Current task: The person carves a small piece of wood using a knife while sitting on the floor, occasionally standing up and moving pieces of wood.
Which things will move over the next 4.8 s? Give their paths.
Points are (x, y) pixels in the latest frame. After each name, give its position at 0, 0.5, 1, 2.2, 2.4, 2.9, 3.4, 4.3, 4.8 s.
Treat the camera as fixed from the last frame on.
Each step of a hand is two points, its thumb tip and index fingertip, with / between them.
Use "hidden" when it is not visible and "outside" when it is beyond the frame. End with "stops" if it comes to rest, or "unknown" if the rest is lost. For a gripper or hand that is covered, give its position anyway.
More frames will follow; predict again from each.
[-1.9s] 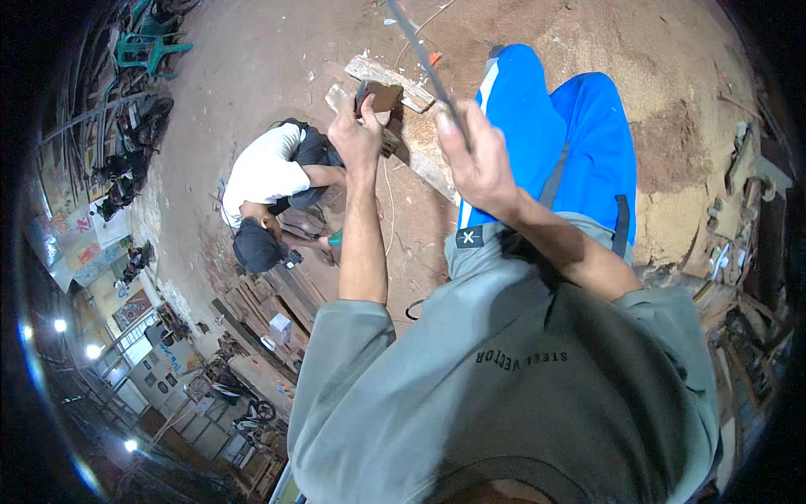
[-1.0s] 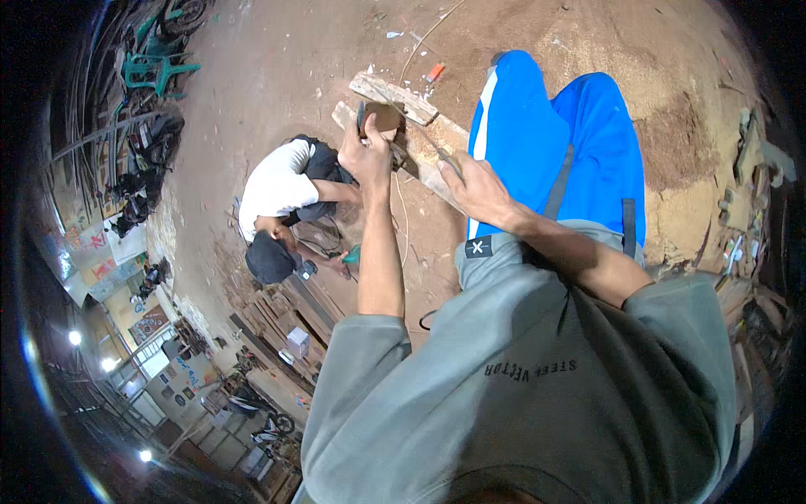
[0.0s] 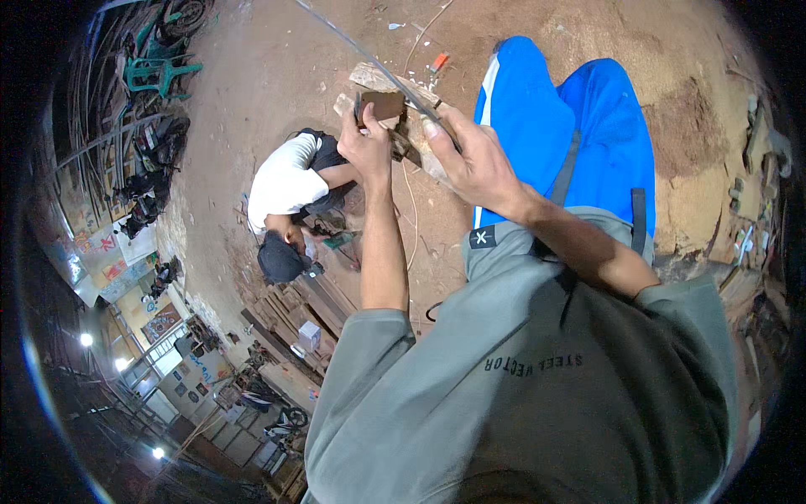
long knife with wooden handle: (388, 77) (397, 79) (418, 113) (438, 99) (449, 48) (432, 51) (424, 108) (427, 101) (438, 101)
flat dark brown wood piece: (380, 108) (382, 107) (381, 110) (393, 87) (390, 87) (394, 85) (386, 92) (388, 90) (382, 100)
left hand: (371, 107)/(361, 100) (372, 110)/(367, 107) (373, 109)/(366, 108) (383, 86)/(372, 80) (377, 82)/(365, 76) (384, 81)/(374, 80) (377, 89)/(367, 83) (376, 90)/(367, 87) (374, 94)/(368, 94)
right hand: (432, 133)/(431, 121) (439, 145)/(444, 131) (446, 151)/(458, 152) (451, 102)/(453, 133) (469, 61)/(462, 96) (449, 88)/(454, 116) (444, 128)/(462, 154) (452, 125)/(460, 145) (455, 114)/(466, 137)

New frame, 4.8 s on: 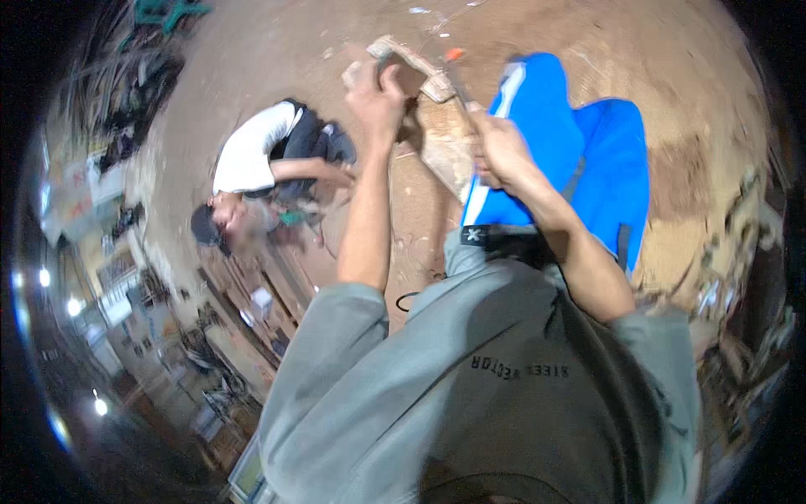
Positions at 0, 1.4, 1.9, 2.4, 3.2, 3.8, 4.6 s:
long knife with wooden handle: (460, 92) (449, 110) (449, 101) (456, 82) (472, 76) (451, 111) (450, 113)
flat dark brown wood piece: (401, 76) (394, 79) (397, 82) (393, 87) (396, 85) (390, 95) (404, 80)
left hand: (394, 67)/(388, 65) (386, 63)/(380, 58) (392, 77)/(385, 76) (389, 86)/(382, 84) (389, 83)/(382, 80) (380, 91)/(376, 90) (401, 83)/(396, 77)
right hand: (473, 109)/(477, 134) (472, 131)/(472, 161) (475, 125)/(475, 156) (478, 117)/(475, 153) (478, 124)/(477, 155) (468, 136)/(475, 168) (463, 144)/(469, 163)

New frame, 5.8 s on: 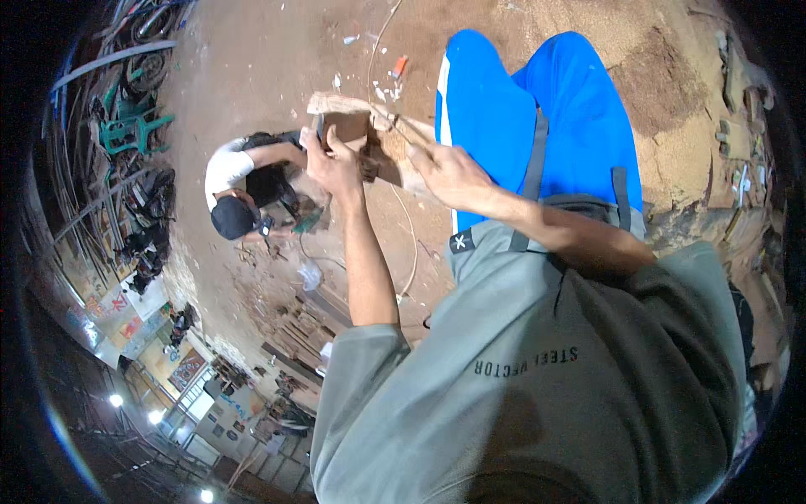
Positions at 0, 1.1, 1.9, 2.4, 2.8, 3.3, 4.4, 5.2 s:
long knife with wooden handle: (389, 121) (397, 135) (391, 138) (393, 63) (422, 153) (423, 121) (451, 99) (441, 113)
left hand: (332, 129)/(325, 125) (337, 141)/(332, 138) (340, 139)/(338, 130) (349, 133)/(343, 120) (335, 123)/(340, 127) (327, 119)/(326, 115) (314, 123)/(317, 121) (320, 127)/(326, 127)
right hand: (416, 146)/(422, 147) (418, 160)/(430, 169) (420, 158)/(431, 174) (428, 147)/(439, 149) (441, 172)/(450, 172) (442, 143)/(452, 153) (457, 138)/(468, 138) (448, 143)/(459, 140)

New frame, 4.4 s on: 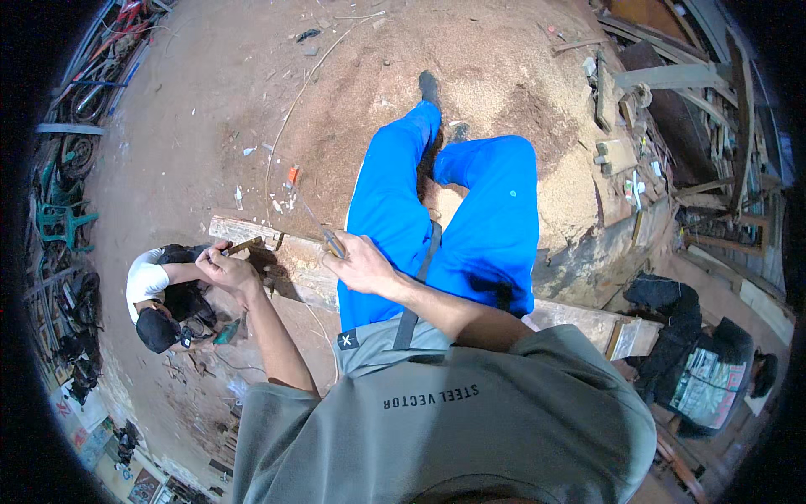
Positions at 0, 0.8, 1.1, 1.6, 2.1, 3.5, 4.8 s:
long knife with wooden handle: (316, 220) (311, 233) (302, 229) (293, 230) (274, 251) (272, 264) (287, 260)
left hand: (213, 250)/(215, 248) (218, 254)/(223, 254) (215, 259)/(223, 258) (218, 265)/(221, 265) (216, 259)/(224, 259) (206, 268)/(217, 267) (221, 238)/(231, 247)
right hand: (325, 255)/(337, 251) (320, 260)/(331, 254) (316, 257)/(329, 252) (307, 257)/(319, 254) (288, 278)/(304, 277) (305, 296)/(306, 295) (318, 295)/(315, 286)

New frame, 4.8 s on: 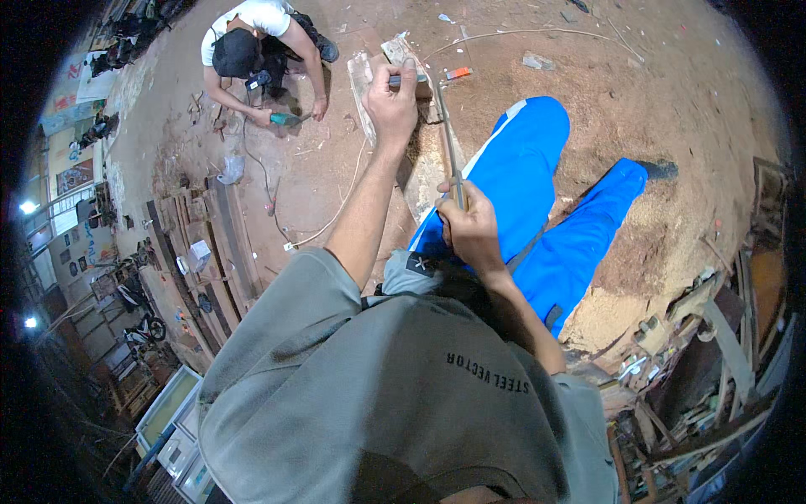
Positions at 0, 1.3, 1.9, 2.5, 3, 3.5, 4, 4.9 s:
long knife with wooden handle: (450, 149) (455, 132) (440, 143) (443, 140) (447, 136) stops
left hand: (412, 64)/(406, 79) (387, 63)/(388, 79) (389, 65)/(389, 81) (398, 66)/(397, 78) stops

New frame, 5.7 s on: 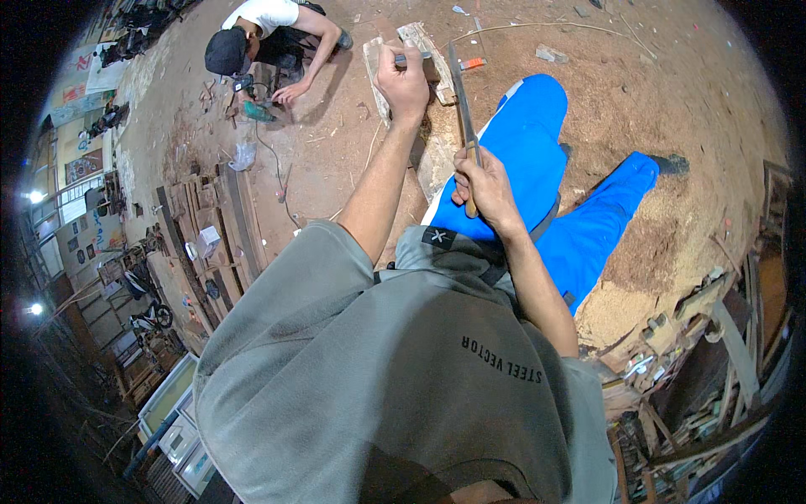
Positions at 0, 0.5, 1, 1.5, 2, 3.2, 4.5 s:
long knife with wooden handle: (465, 116) (467, 106) (453, 111) (450, 108) (445, 99) (431, 103) (436, 106)
left hand: (412, 44)/(410, 57) (413, 43)/(410, 46) (404, 46)/(402, 40) (403, 42)/(409, 33) (402, 43)/(411, 37) (399, 47)/(410, 40) (387, 50)/(412, 58)
right hand: (460, 162)/(459, 161) (462, 153)/(458, 159) (459, 159)/(452, 168) (456, 160)/(449, 170) (449, 160)/(450, 170) (439, 159)/(443, 164) (443, 165)/(448, 159)

